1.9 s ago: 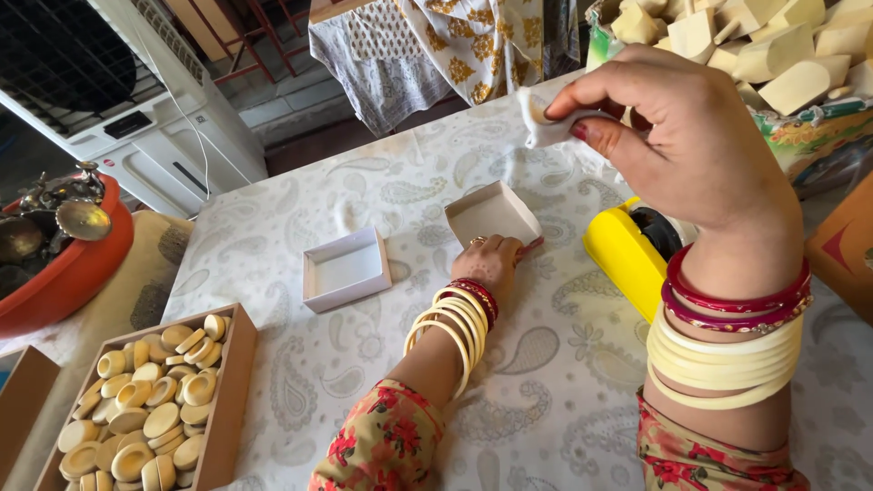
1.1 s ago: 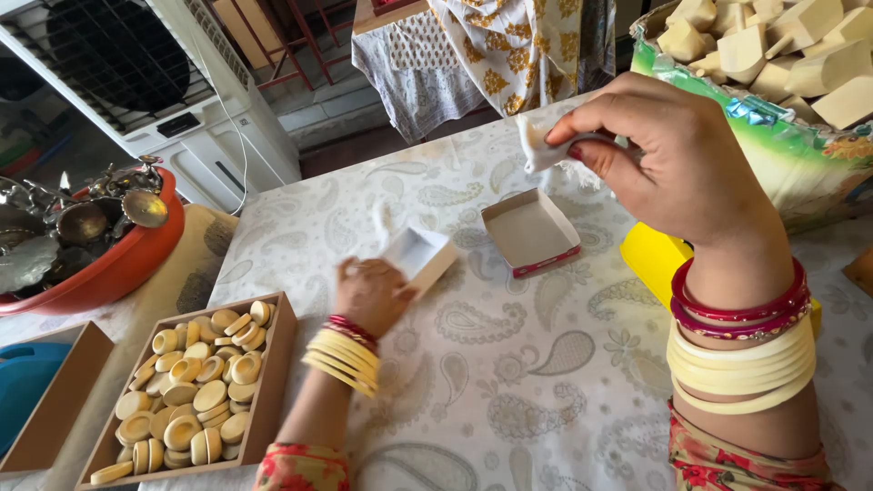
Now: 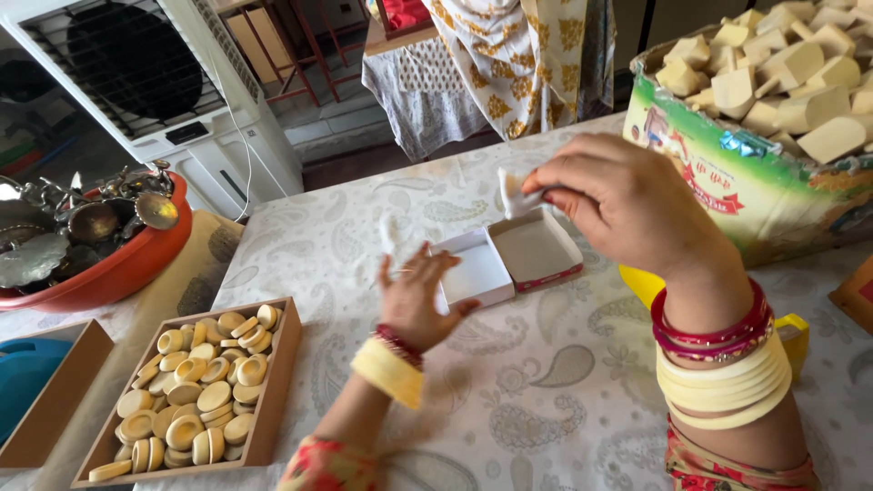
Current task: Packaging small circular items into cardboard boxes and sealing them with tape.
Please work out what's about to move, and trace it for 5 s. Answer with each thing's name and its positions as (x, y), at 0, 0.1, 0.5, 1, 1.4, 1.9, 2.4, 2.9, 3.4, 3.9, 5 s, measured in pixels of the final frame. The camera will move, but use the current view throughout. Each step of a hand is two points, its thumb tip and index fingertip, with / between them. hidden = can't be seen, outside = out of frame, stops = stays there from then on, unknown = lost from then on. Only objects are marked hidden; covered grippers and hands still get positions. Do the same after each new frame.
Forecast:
small white cloth: (516, 195) (504, 209) (418, 322) (397, 354) (402, 328) (398, 357) (398, 366) (398, 359) stops
left hand: (475, 306)/(456, 260) (423, 288)/(400, 256) (227, 355)/(211, 338) (289, 363)/(279, 336) (408, 396)/(393, 360) (416, 389)/(405, 353) (409, 383)/(405, 355) (417, 392)/(403, 355) (415, 387)/(405, 355) (413, 386)/(400, 350) (413, 379)/(400, 354)
right hand: (548, 194)/(538, 184) (537, 211)/(524, 201) (442, 310)/(423, 311) (409, 350)/(395, 347) (418, 339)/(406, 330) (419, 360)/(403, 355) (415, 374)/(411, 369) (416, 355)/(402, 351) (445, 360)/(419, 368) (411, 365)/(398, 362) (418, 368)/(401, 352)

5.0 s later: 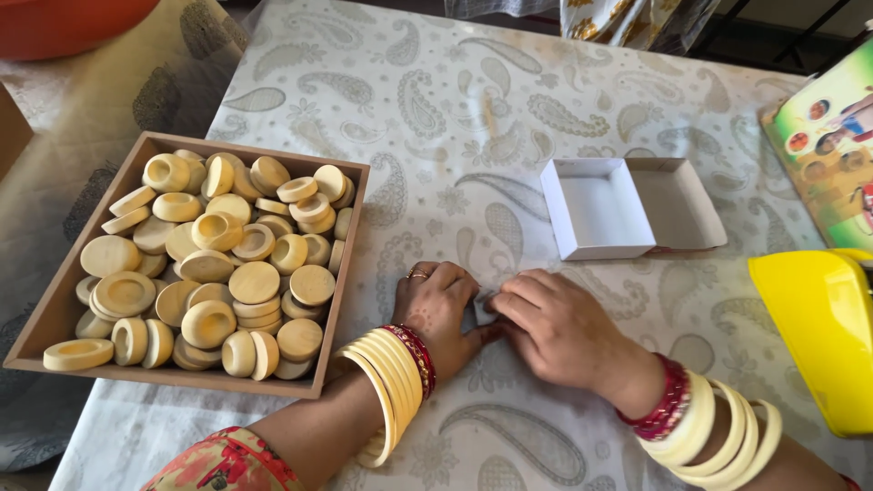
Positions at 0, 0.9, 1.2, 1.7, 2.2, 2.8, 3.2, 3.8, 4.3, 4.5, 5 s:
small white cloth: (482, 307) (496, 276) (493, 320) (531, 302) (530, 293) (484, 304) (510, 308) (517, 335) (528, 339) (533, 340) (540, 344)
small round wooden disc: hidden (496, 316) (496, 312) (495, 307) (493, 285) (493, 301) (493, 312) (497, 303) (506, 308) (509, 310) (523, 313)
left hand: (492, 332)/(475, 295) (496, 338)/(478, 288) (480, 331)/(478, 291) (494, 333)/(482, 287) (485, 287)/(487, 283) (466, 291)/(472, 290) (483, 297)/(489, 282) (491, 320)/(487, 293) (494, 326)/(492, 294) (510, 332)/(498, 306) (519, 336)/(511, 310)
right hand: (514, 327)/(499, 301) (521, 299)/(503, 286) (533, 325)/(501, 321) (550, 303)/(527, 295) (534, 291)/(530, 278) (499, 330)/(488, 307) (514, 322)/(504, 293) (523, 316)/(497, 277) (527, 318)/(498, 282) (526, 314)/(499, 276) (540, 316)/(512, 277)

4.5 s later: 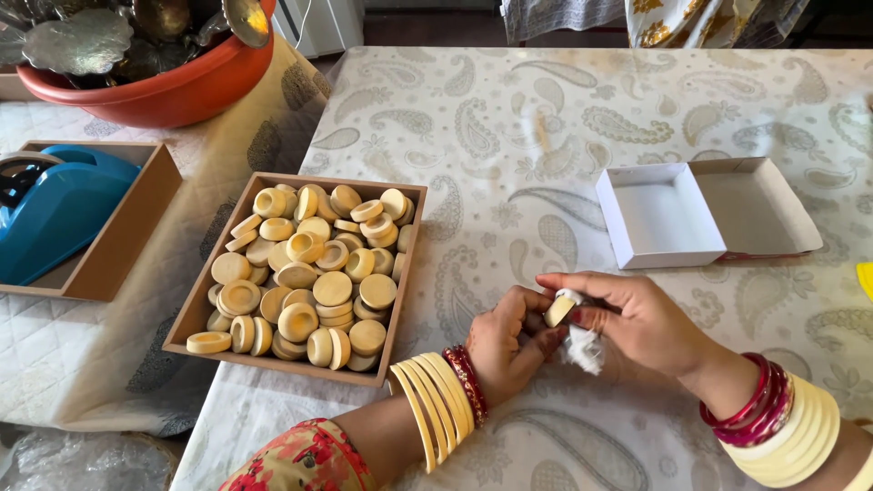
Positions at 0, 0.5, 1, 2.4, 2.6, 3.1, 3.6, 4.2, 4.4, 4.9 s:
small round wooden disc: (558, 311) (573, 313) (563, 310) hidden (565, 313) (565, 313) (553, 297) (505, 274) (593, 266) (633, 219)
left hand: (558, 331)/(547, 307) (568, 336)/(560, 311) (558, 328)/(553, 304) (554, 329)/(545, 307) (559, 334)/(552, 313) (559, 332)/(552, 313) (546, 317)/(544, 300) (525, 295)/(502, 278) (610, 286)/(586, 262) (642, 195)/(636, 176)
right hand: (575, 315)/(546, 279) (589, 316)/(559, 279) (580, 314)/(551, 275) (577, 322)/(548, 281) (579, 317)/(546, 278) (581, 317)/(547, 278) (569, 302)/(540, 268) (526, 357)/(497, 342) (519, 358)/(502, 350) (502, 348)/(494, 344)

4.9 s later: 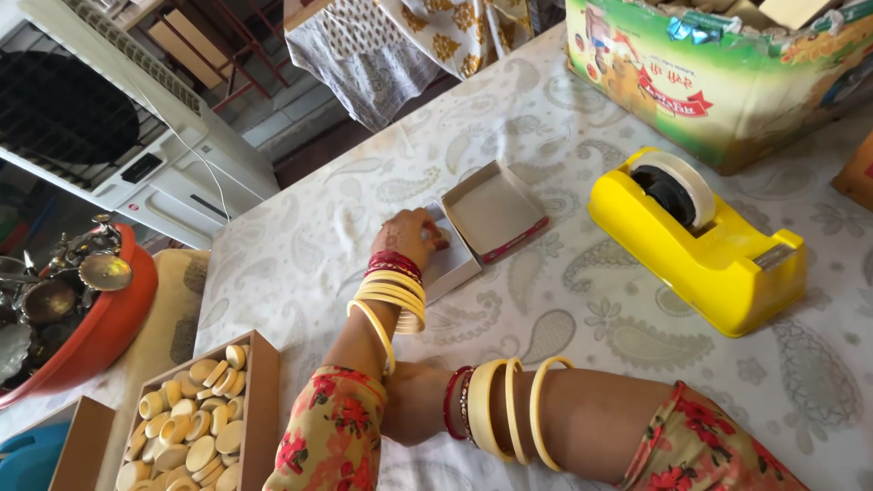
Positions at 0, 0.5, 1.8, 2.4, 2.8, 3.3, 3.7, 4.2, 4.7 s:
small white cloth: hidden hidden (394, 394) (369, 359) (384, 358) (392, 359) (376, 337) (376, 358) (378, 344)
small round wooden disc: (424, 271) (448, 224) stops
small round wooden disc: hidden hidden (314, 390) (383, 371) (388, 368) (395, 365) (400, 363) stops
left hand: (441, 243)/(431, 231) (435, 240)/(438, 241) (305, 385)/(307, 371) (399, 377)/(373, 345) (400, 378)/(383, 350) (400, 373)/(388, 349) (407, 379)/(385, 349) (407, 377)/(380, 352) (409, 376)/(387, 355)
right hand: (381, 422)/(379, 420) (383, 423)/(385, 418) (409, 393)/(381, 389) (391, 368)/(368, 347) (410, 358)/(386, 359) (411, 363)/(402, 354) (393, 348)/(379, 349) (406, 354)/(382, 358) (405, 343)/(387, 344)

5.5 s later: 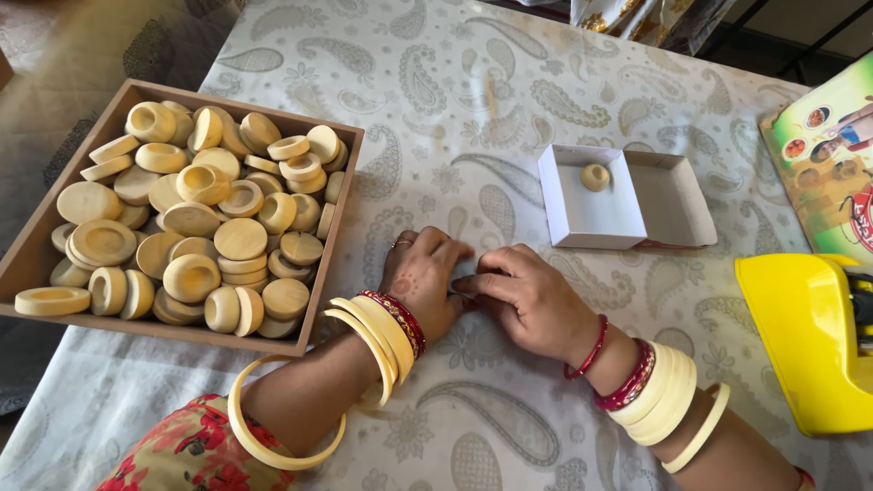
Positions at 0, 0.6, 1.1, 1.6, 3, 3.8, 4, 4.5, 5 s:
small white cloth: (472, 262) (471, 269) (527, 254) (488, 257) (528, 271) (495, 270) (515, 283) (504, 273) (490, 265)
small round wooden disc: hidden hidden (476, 282) hidden (505, 272) (486, 280) (495, 279) (491, 284) (486, 279)
left hand: (463, 298)/(464, 250) (472, 298)/(457, 258) (474, 292)/(478, 273) (459, 252)/(479, 256) (484, 277)/(493, 269) (483, 296)/(486, 275) (490, 297)/(487, 278) (493, 299)/(483, 279) (492, 299)/(478, 276)
right hand: (495, 289)/(468, 279) (509, 284)/(487, 274) (528, 253)/(519, 244) (499, 286)/(489, 267) (523, 268)/(502, 246) (517, 282)/(494, 250) (511, 285)/(491, 250) (514, 290)/(491, 252) (506, 291)/(488, 254)

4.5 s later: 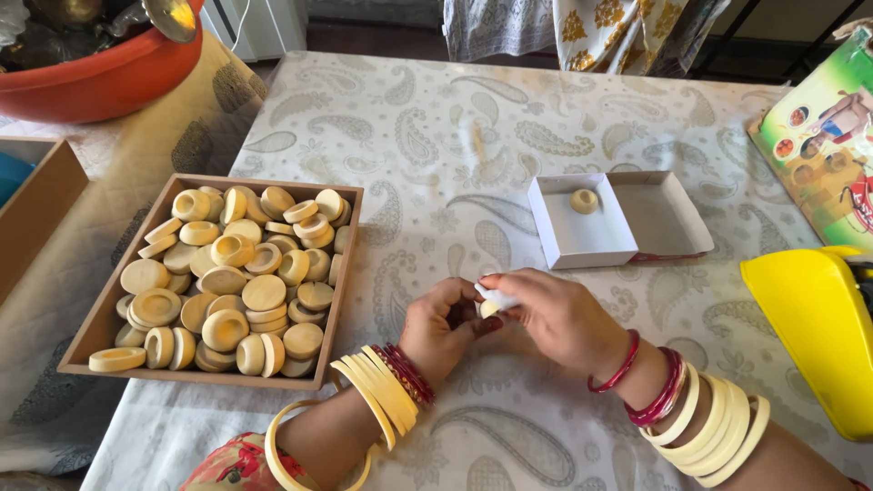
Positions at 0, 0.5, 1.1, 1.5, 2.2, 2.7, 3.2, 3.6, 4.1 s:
small white cloth: (498, 296) (485, 291) (480, 293) (489, 282) hidden hidden hidden hidden hidden
small round wooden disc: (488, 308) (484, 304) (479, 298) (475, 295) (449, 265) (570, 247) (561, 241) stops
left hand: (493, 322)/(482, 304) (493, 322)/(478, 302) (481, 312)/(478, 297) (473, 309)/(474, 293) (439, 280)/(437, 265) (571, 272)/(560, 240) (559, 280)/(566, 223) (549, 306)/(583, 212) (496, 274)/(481, 218)
right hand: (510, 311)/(483, 278) (504, 313)/(482, 280) (505, 305)/(480, 268) (502, 304)/(476, 269) (469, 313)/(453, 298) (439, 336)/(426, 327) (447, 340)/(434, 330) (460, 344)/(449, 338) (493, 322)/(478, 305)

